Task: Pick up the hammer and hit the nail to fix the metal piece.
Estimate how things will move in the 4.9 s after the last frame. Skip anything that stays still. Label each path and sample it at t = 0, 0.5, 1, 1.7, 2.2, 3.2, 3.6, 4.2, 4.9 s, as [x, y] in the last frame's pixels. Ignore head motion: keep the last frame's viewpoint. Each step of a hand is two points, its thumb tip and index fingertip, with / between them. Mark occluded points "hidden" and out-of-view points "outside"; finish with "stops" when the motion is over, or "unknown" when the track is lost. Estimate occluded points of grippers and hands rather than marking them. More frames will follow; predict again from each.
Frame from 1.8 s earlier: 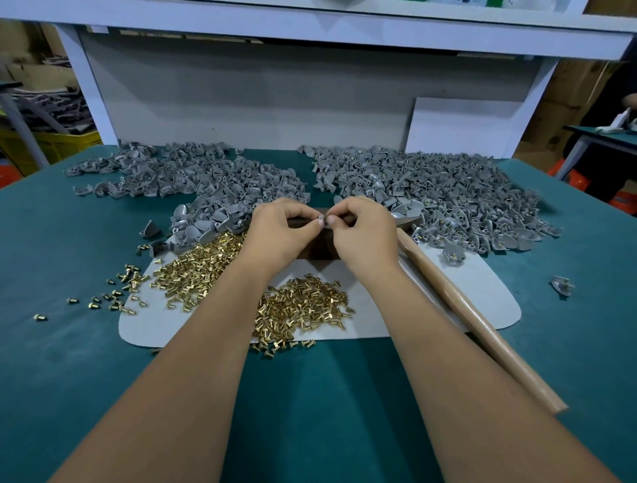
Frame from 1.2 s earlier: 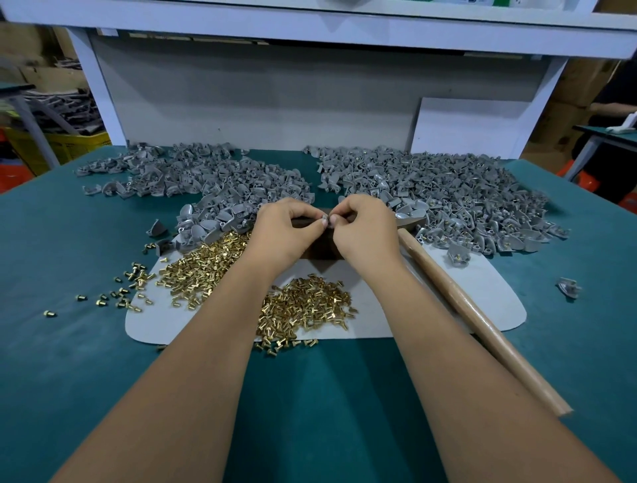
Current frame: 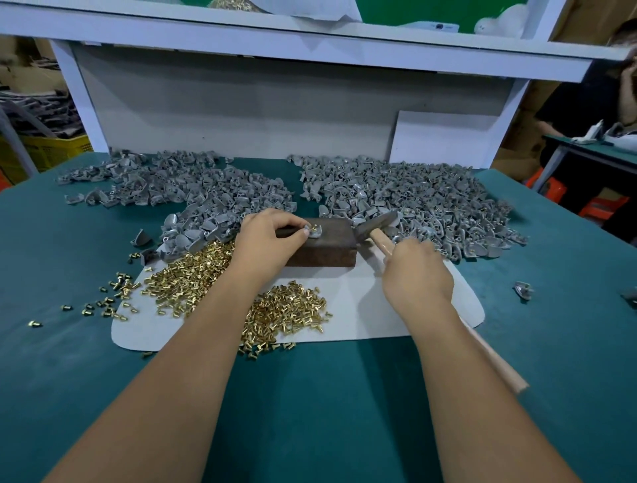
wooden-handled hammer: [423, 282] [407, 255] [401, 264] [393, 254] [397, 268] [432, 284] [425, 291] stops
left hand: [308, 226]/[312, 224] [308, 224]/[306, 231] [307, 222]/[308, 227] [308, 224]/[306, 226] [305, 223]/[306, 225] [305, 221]/[305, 228] [307, 225]/[307, 230] [297, 220]/[302, 237] [305, 229]/[308, 238]
right hand: [394, 260]/[407, 249] [368, 223]/[362, 184] [366, 232]/[353, 187] [365, 232]/[359, 181] [360, 237]/[350, 189] [403, 254]/[398, 244] [327, 218]/[322, 221] [291, 206]/[318, 223] [304, 209]/[318, 230]

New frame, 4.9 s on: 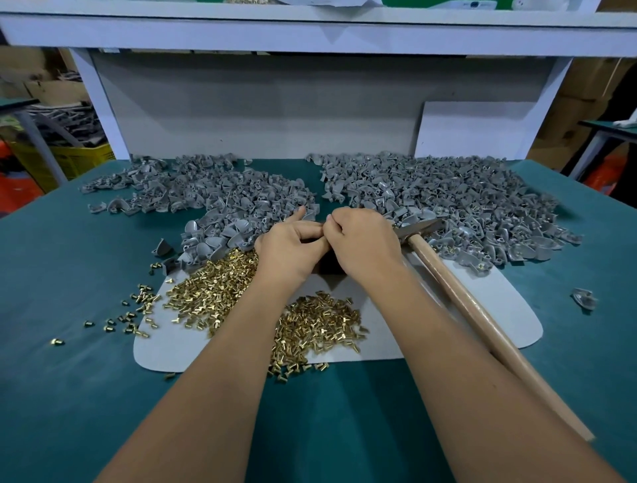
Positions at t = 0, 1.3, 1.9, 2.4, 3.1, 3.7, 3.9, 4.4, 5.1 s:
left hand: [332, 235]/[335, 245] [329, 231]/[337, 225] [334, 232]/[338, 227] stops
right hand: [330, 213]/[346, 237] [339, 233]/[331, 231] [355, 222]/[351, 218] [342, 228]/[340, 229] [352, 225]/[342, 227] [341, 230]/[340, 232] [341, 228]/[341, 231] [340, 227]/[337, 230] [359, 211]/[344, 217]

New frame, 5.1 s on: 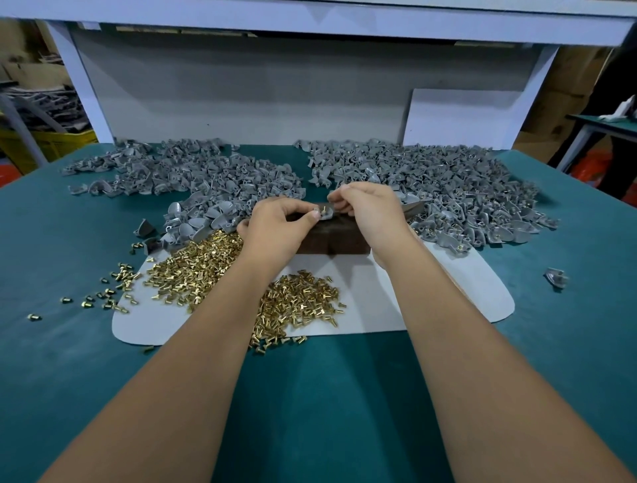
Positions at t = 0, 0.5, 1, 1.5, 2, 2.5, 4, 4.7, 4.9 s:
wooden-handled hammer: [454, 281] [397, 213] [450, 250] [428, 246] [418, 227] [416, 243] [423, 215] [425, 235] [425, 249]
left hand: [318, 207]/[324, 208] [316, 206]/[317, 205] [315, 208]/[315, 205] [313, 206]/[315, 209] [313, 206]/[314, 208] stops
right hand: [342, 191]/[326, 197] [409, 213]/[413, 229] [423, 225]/[434, 214] [377, 215]/[353, 160] [379, 205]/[358, 134] [377, 212]/[354, 146] [387, 195]/[369, 123] [383, 204]/[357, 141] [374, 215]/[343, 159]

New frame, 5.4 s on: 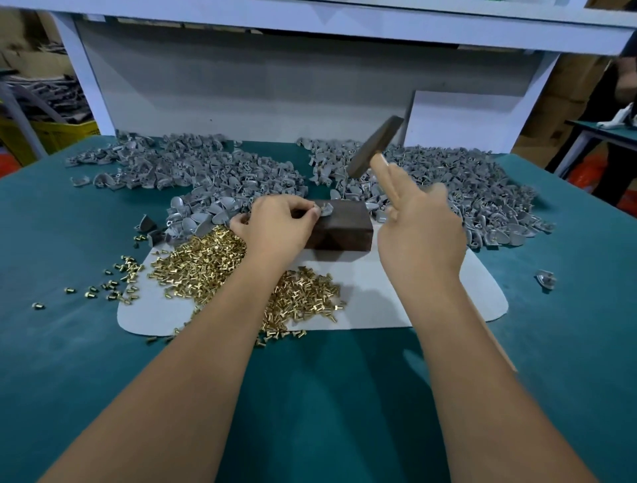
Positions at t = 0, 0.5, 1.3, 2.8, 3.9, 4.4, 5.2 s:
wooden-handled hammer: [426, 239] [437, 265] [442, 289] [442, 289] [431, 267] [446, 232] [425, 227]
right hand: [400, 208]/[388, 154] [410, 235]/[410, 233] [321, 202]/[320, 204] [327, 201]/[322, 201] [403, 235]/[405, 242] [404, 192]/[403, 173] [381, 195]/[369, 143]

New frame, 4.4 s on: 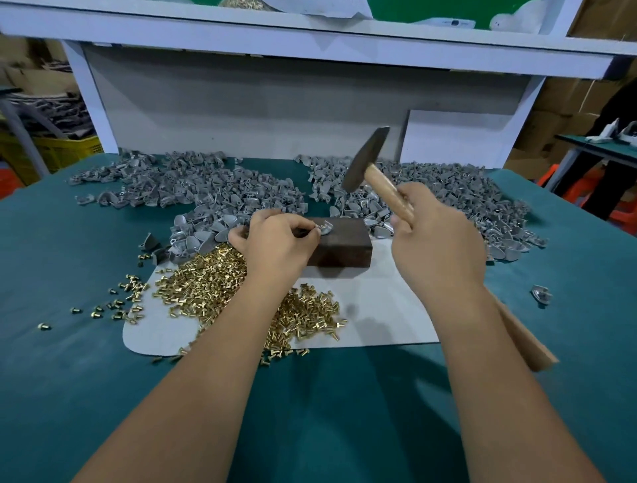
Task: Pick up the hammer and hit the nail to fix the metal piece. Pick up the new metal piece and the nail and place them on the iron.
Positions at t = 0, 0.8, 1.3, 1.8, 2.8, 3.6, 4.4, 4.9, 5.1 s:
wooden-handled hammer: [443, 252] [423, 248] [421, 263] [417, 237] [431, 282] [441, 300] stops
small grey metal piece: hidden hidden hidden hidden hidden hidden hidden [245, 211] [266, 203]
small brass nail: hidden hidden hidden hidden hidden hidden hidden [271, 263] [290, 241]
left hand: [316, 223]/[318, 226] [312, 224]/[314, 224] [314, 222]/[312, 222] [314, 220]/[311, 220] [319, 221]/[324, 226] [237, 198]/[244, 186] [240, 233]/[250, 231] [252, 208]/[249, 204] [274, 207]/[272, 195]
right hand: [401, 213]/[401, 195] [379, 215]/[367, 167] [374, 228]/[353, 181] [375, 209]/[362, 157] [407, 237]/[410, 242] [315, 218]/[312, 193] [243, 295]/[245, 300] [272, 264]/[272, 261] [291, 243]/[288, 228]

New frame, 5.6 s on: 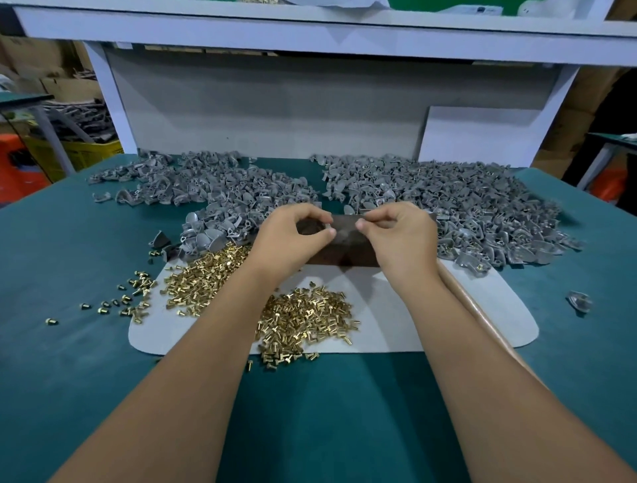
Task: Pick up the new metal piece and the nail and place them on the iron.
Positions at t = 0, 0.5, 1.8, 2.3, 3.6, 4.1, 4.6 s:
small brass nail: [359, 218] [358, 215] [335, 224] stops
right hand: [358, 219]/[360, 217] [367, 217]/[356, 214] [339, 221]/[333, 224] [338, 225]/[335, 228] [338, 219]/[334, 226] [359, 209]/[342, 209] [357, 210]/[340, 210]

